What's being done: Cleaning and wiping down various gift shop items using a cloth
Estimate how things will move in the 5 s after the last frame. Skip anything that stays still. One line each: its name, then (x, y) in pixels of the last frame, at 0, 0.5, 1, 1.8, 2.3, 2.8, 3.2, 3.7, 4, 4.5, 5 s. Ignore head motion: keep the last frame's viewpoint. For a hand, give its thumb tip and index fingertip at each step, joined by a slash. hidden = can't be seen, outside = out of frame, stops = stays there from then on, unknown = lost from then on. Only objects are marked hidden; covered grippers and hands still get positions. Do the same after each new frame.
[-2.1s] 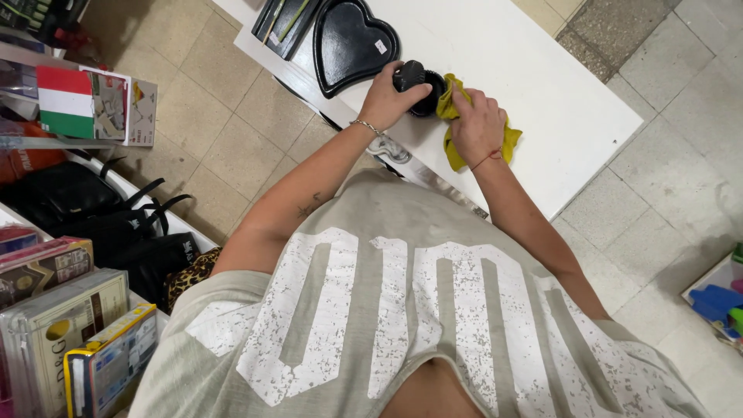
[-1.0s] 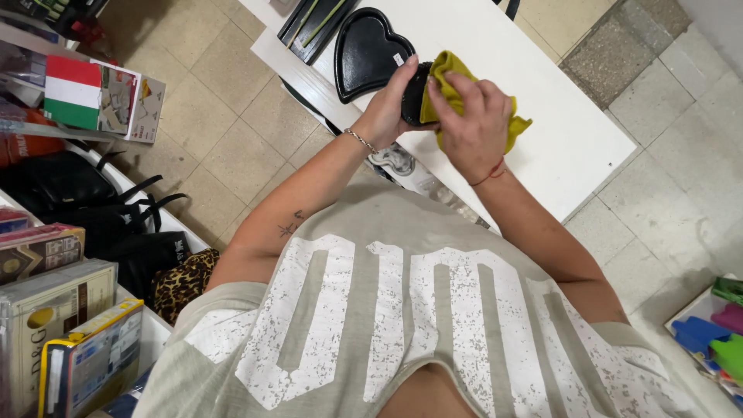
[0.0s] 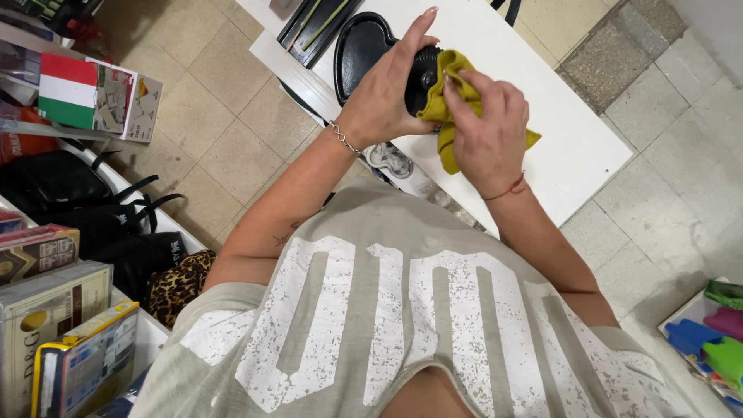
black ribbed lid with knob: (428, 81) (430, 72) (459, 88) (415, 59) (422, 66) (424, 66) (410, 64) (402, 90) (388, 127) (414, 116) (414, 120)
black ribbed round jar base: (440, 112) (440, 112) (440, 112) (440, 112) (440, 112) (440, 112) (440, 112) (440, 112) (438, 113) (466, 101) (447, 122)
yellow cleaning cloth: (462, 107) (463, 124) (486, 124) (428, 114) (434, 117) (438, 114) (463, 107) (504, 137) (478, 176) (496, 165) (503, 171)
left hand: (450, 123)/(428, 18) (450, 109)/(419, 14) (450, 102)/(427, 32) (379, 33)/(409, 49) (393, 52)/(418, 42) (401, 58)/(415, 75) (384, 56)/(405, 54) (384, 68)/(395, 74) (383, 99)/(379, 106) (424, 99)/(406, 87) (456, 99)/(450, 118)
right hand: (468, 105)/(448, 81) (472, 117)/(450, 103) (487, 93)/(490, 77) (435, 126)/(416, 102) (424, 118)/(407, 107) (431, 112)/(411, 95) (476, 106)/(458, 81) (516, 115)/(508, 81) (449, 148)/(443, 124) (468, 136)/(465, 122) (472, 138)/(459, 133)

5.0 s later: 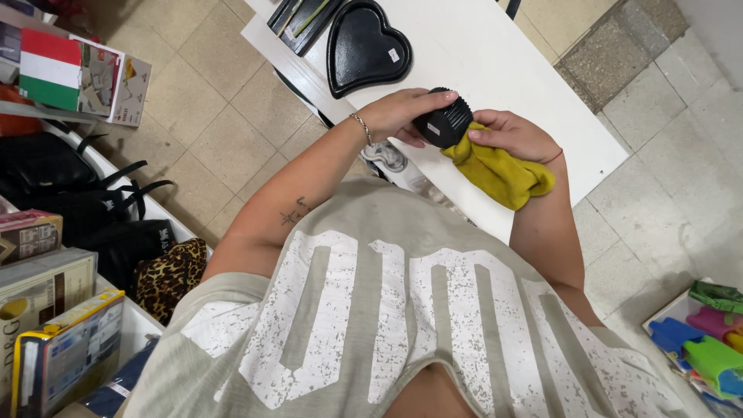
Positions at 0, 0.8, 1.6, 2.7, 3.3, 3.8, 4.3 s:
black ribbed lid with knob: (411, 113) (411, 120) (411, 120) (411, 120) (411, 120) (393, 80) (343, 30)
black ribbed round jar base: (443, 118) (425, 68) (431, 132) (416, 121) (349, 45) (346, 39) hidden
yellow cleaning cloth: (499, 170) (477, 126) (446, 168) (490, 149) (488, 120) stops
left hand: (454, 94)/(447, 113) (409, 50)/(430, 53) (432, 159)/(450, 97) (414, 143)/(434, 85) (369, 73)/(336, 21) (332, 38)/(319, 19) (313, 25)/(328, 19)
right hand: (469, 135)/(456, 129) (487, 100)/(489, 85) (448, 135)/(443, 137) (471, 118)/(461, 116) (407, 126)/(426, 92) (382, 106)/(412, 39) (341, 64)/outside

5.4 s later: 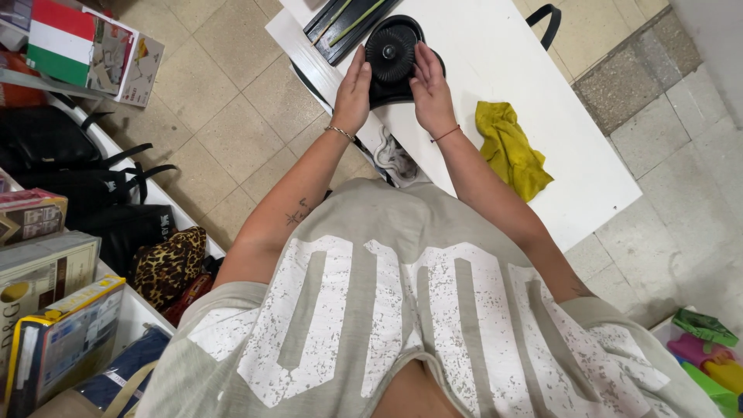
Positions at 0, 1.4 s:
black ribbed lid with knob: (390, 52) (380, 87)
black ribbed round jar base: (390, 72) (404, 84)
left hand: (367, 64)/(362, 45) (379, 64)/(408, 70)
right hand: (414, 79)/(422, 44) (417, 89)/(421, 84)

